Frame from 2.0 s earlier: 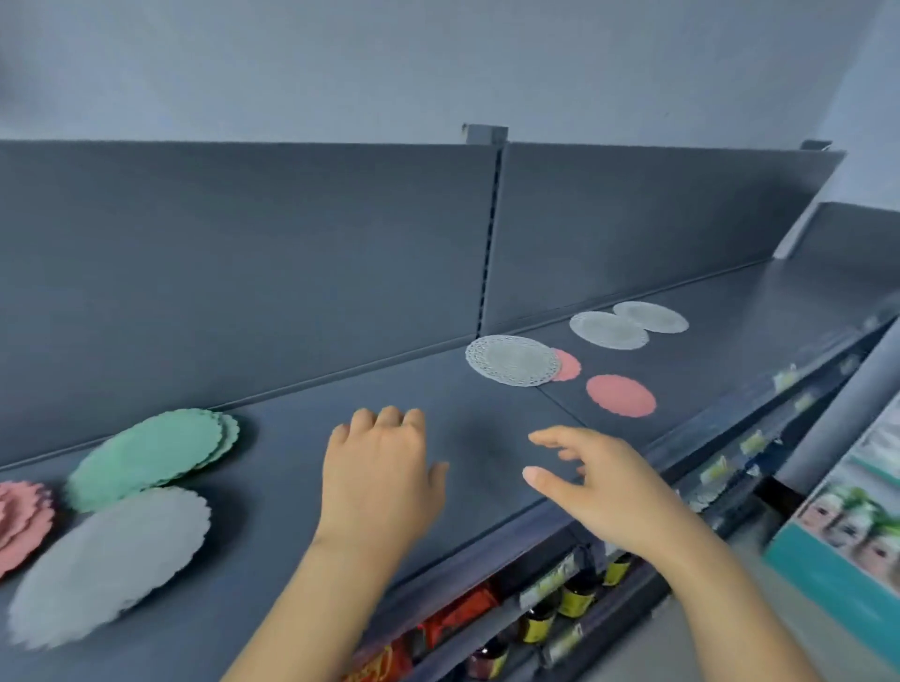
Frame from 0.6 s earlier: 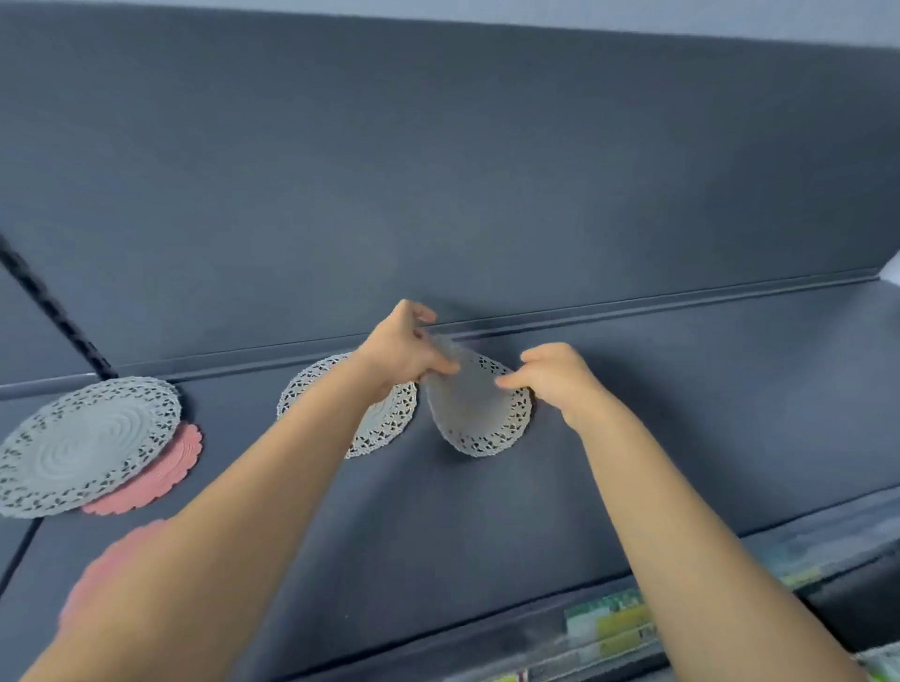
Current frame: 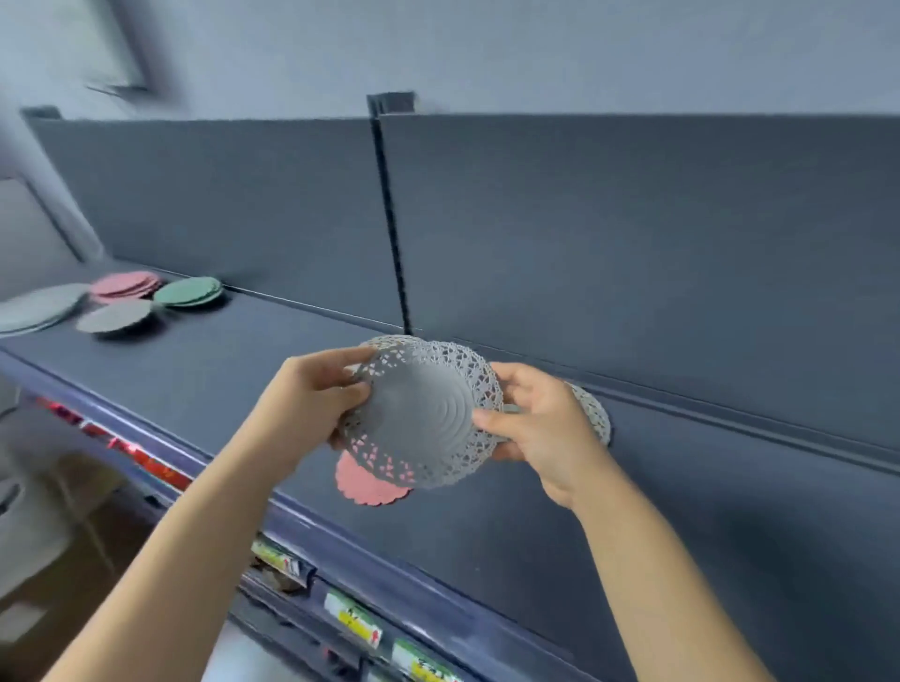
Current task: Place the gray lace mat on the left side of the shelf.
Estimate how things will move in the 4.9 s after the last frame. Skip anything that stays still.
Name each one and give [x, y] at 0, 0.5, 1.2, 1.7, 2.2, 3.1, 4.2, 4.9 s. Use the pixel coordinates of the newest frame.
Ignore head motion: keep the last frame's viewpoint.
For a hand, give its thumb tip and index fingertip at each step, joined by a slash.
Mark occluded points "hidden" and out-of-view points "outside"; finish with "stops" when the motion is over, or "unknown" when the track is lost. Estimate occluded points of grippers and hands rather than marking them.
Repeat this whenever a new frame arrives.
gray lace mat: [420, 413] outside outside [26, 325] [17, 323] stops
gray lace mat: [579, 415] [579, 415] [579, 415] [579, 415] [579, 415] [579, 415] [502, 431] outside
left hand: [365, 390]/[387, 358] outside outside [5, 306]/[27, 308] [22, 313]/[56, 308] [382, 462]/[389, 420] [472, 418]/[471, 380] outside
right hand: [475, 415]/[476, 372] [11, 428]/[17, 392] outside [31, 313]/[49, 306] [7, 319]/[42, 303] [337, 579]/[388, 535] [548, 470]/[569, 382] [16, 494]/[92, 436]

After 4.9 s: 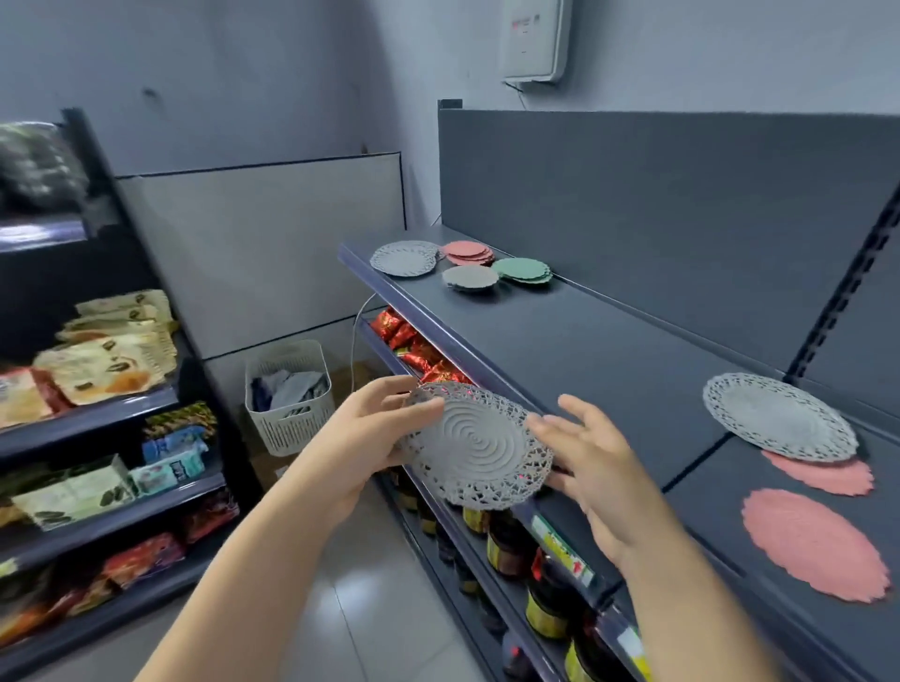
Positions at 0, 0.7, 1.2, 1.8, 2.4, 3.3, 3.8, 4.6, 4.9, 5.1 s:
gray lace mat: [474, 444] [360, 280] [400, 259] [405, 256] stops
left hand: [445, 400]/[428, 374] [345, 252]/[340, 244] [390, 240]/[393, 230] [393, 246]/[403, 232] [387, 266]/[401, 245] [738, 460]/[768, 426] [819, 466]/[796, 407] [785, 428]/[746, 366] [763, 392]/[756, 362] [738, 379]/[728, 362]
right hand: [524, 419]/[550, 387] [391, 245]/[407, 242] [400, 233]/[428, 226] [397, 246]/[425, 243] [390, 276]/[425, 263] [693, 494]/[768, 506] [830, 452]/[867, 451] [780, 432]/[845, 426] [806, 421]/[840, 421] [815, 416]/[829, 402]

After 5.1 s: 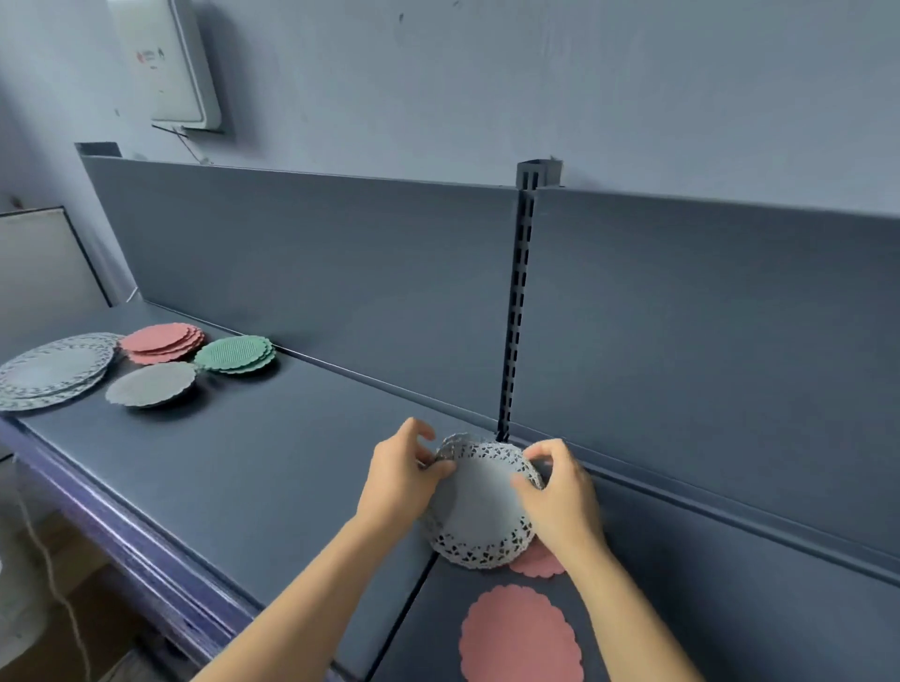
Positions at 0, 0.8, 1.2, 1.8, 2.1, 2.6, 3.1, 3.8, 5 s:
gray lace mat: [480, 503] [32, 425] outside [22, 370] stops
gray lace mat: [458, 447] [458, 447] [458, 447] [458, 447] [458, 447] [458, 447] [458, 447] [463, 501] outside
left hand: [449, 456]/[436, 441] outside outside [28, 347]/[61, 339] [35, 355]/[66, 366] [38, 424]/[108, 373] outside/[251, 614] [480, 539]/[448, 438] outside
right hand: [517, 475]/[524, 458] [46, 408]/[96, 370] outside [35, 363]/[53, 347] [31, 365]/[46, 344] [10, 455]/[53, 428] outside [475, 587]/[506, 540] outside

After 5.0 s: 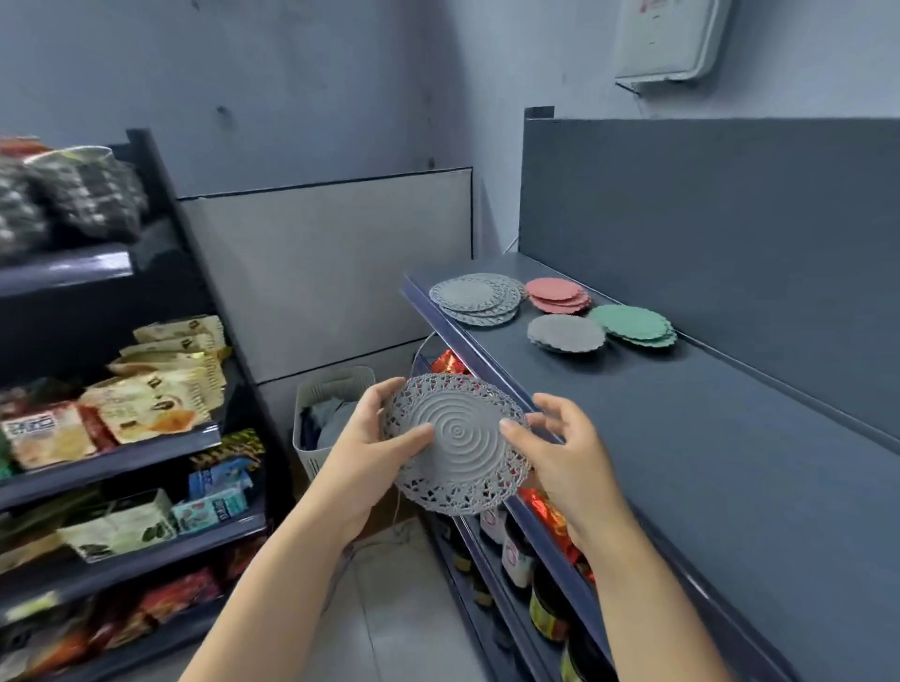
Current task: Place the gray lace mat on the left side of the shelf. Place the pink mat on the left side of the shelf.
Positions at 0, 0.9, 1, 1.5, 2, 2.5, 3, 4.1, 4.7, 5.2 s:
gray lace mat: [456, 442] [473, 281] [475, 287] stops
pink scalloped mat: outside outside outside outside outside outside outside outside outside [409, 467]
pink scalloped mat: outside outside outside outside outside outside outside outside outside [621, 484]
left hand: [437, 423]/[417, 374] [478, 264]/[468, 245] [484, 265]/[474, 256] [481, 271]/[489, 272] [507, 296]/[520, 291] outside/[792, 590] outside outside outside/[743, 676] [387, 479]/[383, 429]
right hand: [499, 420]/[523, 393] [477, 283]/[490, 268] [474, 295]/[491, 279] [479, 300]/[496, 275] [504, 349]/[543, 335] outside unknown

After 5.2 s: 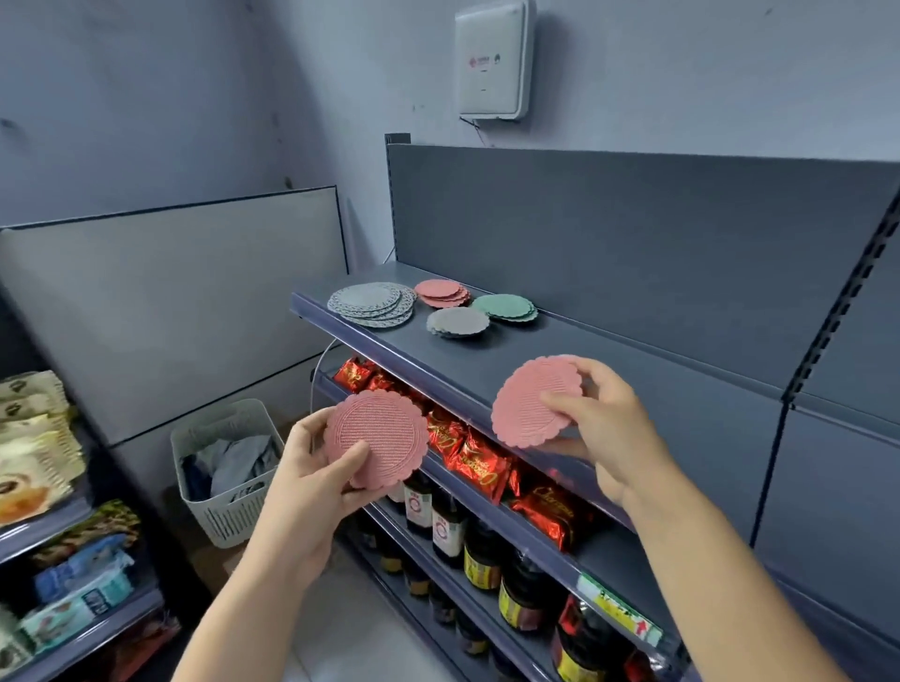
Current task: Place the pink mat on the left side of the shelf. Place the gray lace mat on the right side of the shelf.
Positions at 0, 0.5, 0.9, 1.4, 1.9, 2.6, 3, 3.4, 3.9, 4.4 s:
pink scalloped mat: [375, 439] [388, 319] [427, 274] [445, 300] hidden hidden hidden hidden hidden hidden
pink scalloped mat: [536, 401] [464, 305] [456, 274] [454, 240] [446, 290] [438, 284] [440, 283] [440, 283] [440, 283] hidden
stack of gray lace mats: [371, 304] [371, 304] [371, 304] [371, 304] [371, 304] [371, 304] [371, 305] [370, 305] [368, 292] [360, 256]
left hand: [367, 445]/[351, 410] [381, 312]/[374, 295] [421, 264]/[421, 252] [440, 279]/[435, 282] [445, 262]/[433, 282] [431, 275]/[435, 274] [371, 290]/[363, 284] [373, 284]/[358, 284] [354, 290]/[364, 277] [345, 255]/[365, 237]
right hand: [543, 395]/[547, 360] [470, 292]/[476, 272] [466, 260]/[475, 240] [459, 234]/[467, 219] [438, 284]/[458, 276] [418, 270]/[437, 264] [363, 303]/[410, 303] [364, 306]/[418, 305] [359, 306]/[417, 303] [365, 269]/[403, 246]

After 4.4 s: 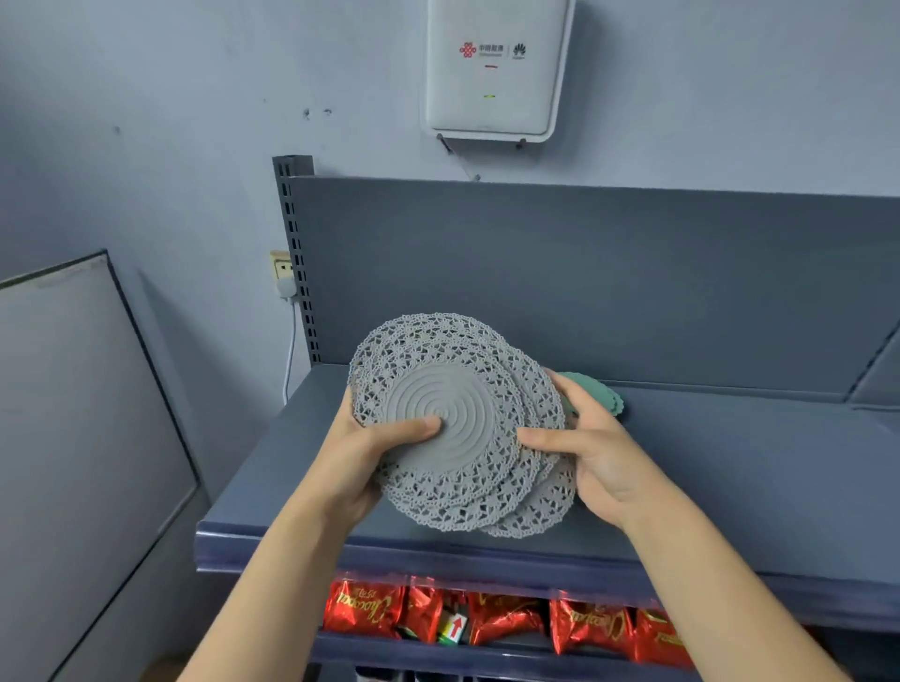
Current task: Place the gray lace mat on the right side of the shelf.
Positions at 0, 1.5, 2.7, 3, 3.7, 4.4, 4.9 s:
stack of gray lace mats: [457, 423] outside outside outside outside outside outside
left hand: [441, 437]/[415, 374] outside outside outside outside outside outside
right hand: [514, 452]/[521, 375] outside outside outside outside outside outside

